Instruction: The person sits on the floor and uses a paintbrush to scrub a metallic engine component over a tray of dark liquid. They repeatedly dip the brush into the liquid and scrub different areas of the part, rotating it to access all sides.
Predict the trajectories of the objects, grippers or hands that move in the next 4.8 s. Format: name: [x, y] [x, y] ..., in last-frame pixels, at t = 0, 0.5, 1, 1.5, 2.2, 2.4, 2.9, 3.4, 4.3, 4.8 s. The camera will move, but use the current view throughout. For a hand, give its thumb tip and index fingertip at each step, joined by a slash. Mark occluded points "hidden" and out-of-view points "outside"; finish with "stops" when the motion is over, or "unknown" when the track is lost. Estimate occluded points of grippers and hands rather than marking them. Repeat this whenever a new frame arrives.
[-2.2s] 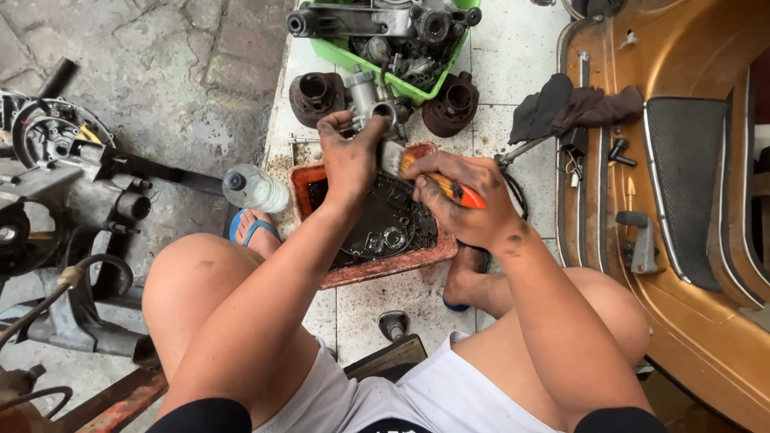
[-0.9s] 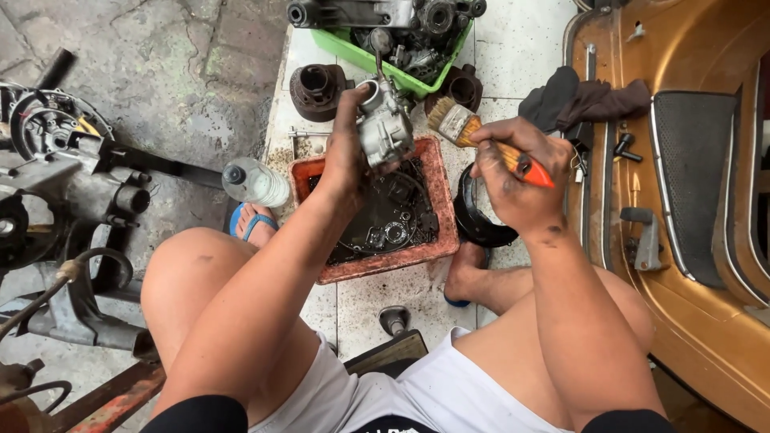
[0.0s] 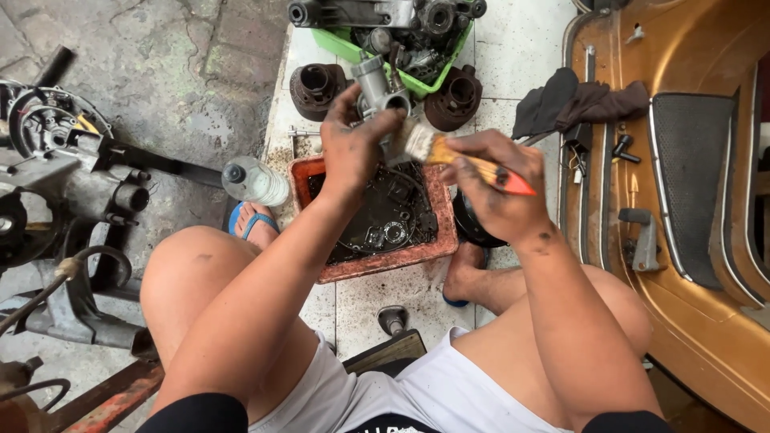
silver metal carburetor: [383, 106] [397, 116] [402, 128] [403, 115] [405, 112] [401, 115] [400, 114] [402, 120] [385, 122] [400, 127]
paintbrush with orange-tipped wooden handle: [463, 161] [465, 148] [476, 147] [500, 134] [491, 133] [481, 130] [478, 131] [478, 136] [478, 146] [471, 140]
left hand: [403, 108]/[361, 86] [420, 150]/[382, 69] [425, 160]/[391, 78] [421, 148]/[373, 72] [419, 143]/[375, 70] [419, 146]/[374, 71] [420, 142]/[382, 79] [416, 121]/[388, 93] [367, 106]/[385, 117] [378, 117]/[389, 127]
right hand: [455, 163]/[444, 149] [458, 163]/[457, 140] [468, 153]/[469, 138] [493, 139]/[493, 125] [484, 135]/[489, 130] [480, 135]/[480, 127] [474, 142]/[476, 129] [475, 141]/[472, 134] [472, 142]/[469, 139] [469, 137]/[466, 136]

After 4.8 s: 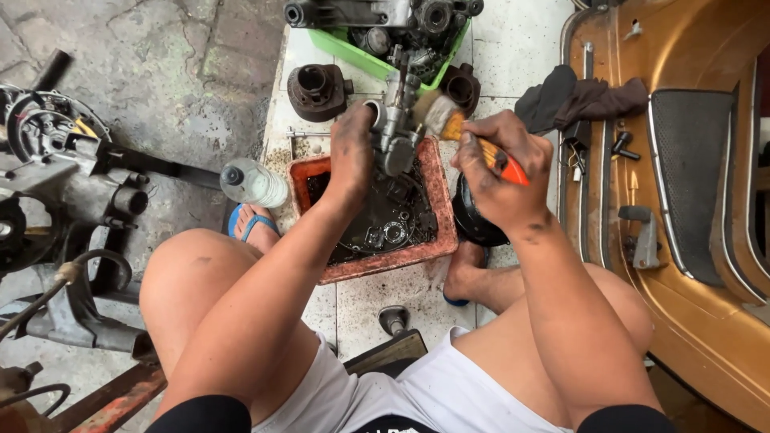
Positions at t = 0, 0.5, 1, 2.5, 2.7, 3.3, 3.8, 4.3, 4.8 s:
silver metal carburetor: [398, 125] [400, 131] [400, 129] [372, 112] [370, 107] stops
paintbrush with orange-tipped wooden handle: [469, 137] [476, 128] [483, 123] [430, 175] [421, 171] [445, 160] [448, 147] [420, 179] [419, 179]
left hand: [376, 115]/[387, 125] [377, 125]/[388, 136] [378, 121]/[391, 132] [377, 112]/[361, 120] [373, 112]/[359, 122] [367, 109]/[351, 114] [363, 101]/[346, 115] [354, 105]/[339, 120] [365, 108]/[350, 121]
right hand: [467, 134]/[464, 133] [474, 128]/[471, 124] [482, 124]/[478, 119] [415, 181]/[420, 177] [412, 185]/[415, 182] [445, 161]/[442, 160] [445, 147]/[441, 147] [415, 189]/[419, 185] [415, 190]/[421, 188]

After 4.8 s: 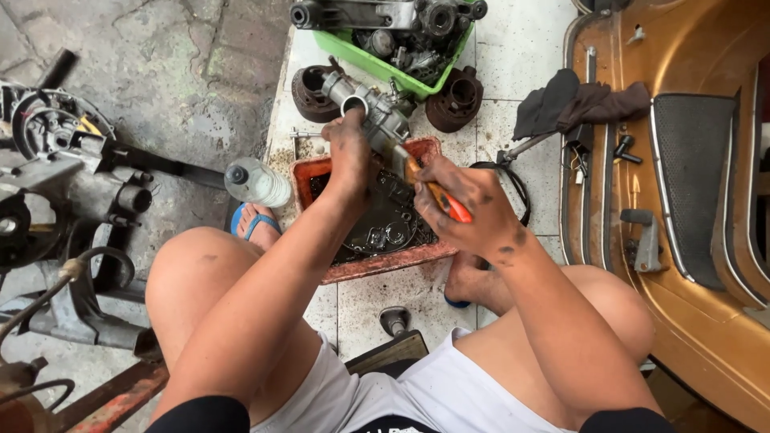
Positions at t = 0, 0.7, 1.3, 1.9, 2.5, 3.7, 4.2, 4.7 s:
silver metal carburetor: [371, 111] [383, 119] [377, 117] [425, 133] [409, 123] [397, 125] [390, 119] [382, 114]
paintbrush with orange-tipped wooden handle: [423, 180] [457, 182] [465, 178] [480, 163] [474, 165] [474, 144] [474, 175] [461, 172]
left hand: [371, 110]/[355, 122] [355, 106]/[364, 119] [348, 102]/[375, 119] [412, 122]/[430, 116] [420, 108]/[399, 95] [381, 97]/[376, 106] [369, 92]/[354, 111] [371, 83]/[354, 104]
right hand: [419, 191]/[425, 190] [446, 182]/[452, 181] [453, 182]/[454, 179] [462, 155]/[453, 136] [445, 155]/[437, 145] [461, 141]/[452, 133] [464, 166]/[465, 166] [444, 172]/[439, 162]

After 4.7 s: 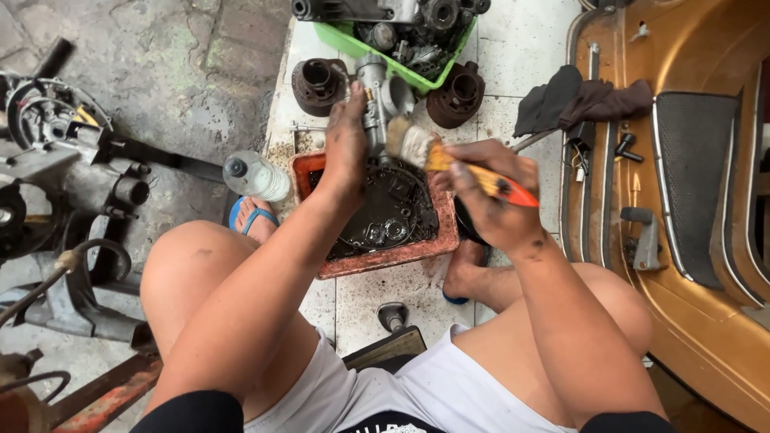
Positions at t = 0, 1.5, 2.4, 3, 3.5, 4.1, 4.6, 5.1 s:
silver metal carburetor: [383, 108] [416, 121] [421, 124] [422, 120] [426, 127] [421, 120] [421, 104] [417, 113]
paintbrush with orange-tipped wooden handle: [462, 167] [495, 134] [498, 128] [511, 118] [493, 117] [513, 117] [510, 123] [488, 130]
left hand: [372, 76]/[354, 98] [439, 149]/[409, 103] [432, 143]/[407, 102] [432, 149]/[408, 106] [427, 151]/[406, 109] [434, 148]/[411, 104] [405, 134]/[426, 102] [409, 136]/[423, 104]
right hand: [445, 167]/[439, 157] [493, 138]/[486, 123] [490, 123]/[484, 123] [503, 121]/[499, 112] [480, 122]/[477, 113] [509, 118]/[504, 111] [489, 113]/[477, 148] [460, 115]/[445, 144]

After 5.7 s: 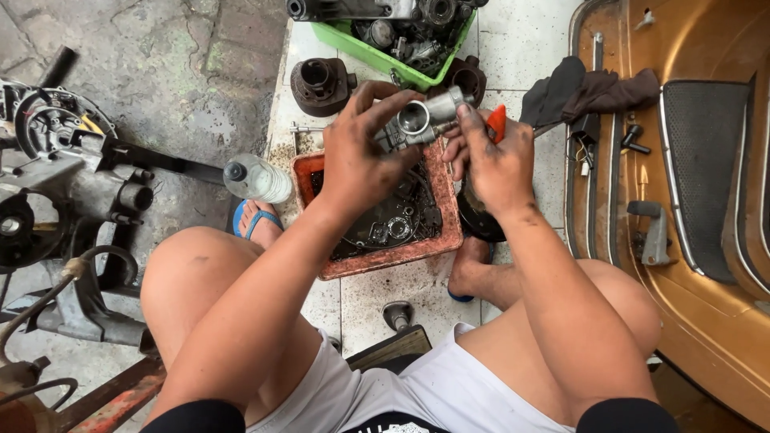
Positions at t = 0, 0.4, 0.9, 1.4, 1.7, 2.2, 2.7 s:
silver metal carburetor: [416, 120] [421, 121] [417, 120] [412, 118] [404, 117] [401, 118] [390, 115]
paintbrush with orange-tipped wooden handle: [493, 127] [489, 121] [538, 125] [511, 111] [501, 115] [492, 130] [470, 151]
left hand: [416, 146]/[420, 102] [421, 142]/[414, 91] [419, 137]/[402, 105] [414, 126]/[402, 102] [398, 118]/[389, 102] [404, 125]/[394, 107] [394, 117]/[380, 109]
right hand: [465, 109]/[444, 133] [464, 110]/[448, 136] [540, 79]/[507, 95] [506, 103]/[499, 106] [501, 103]/[488, 110] [490, 119]/[476, 132] [463, 144]/[455, 152]

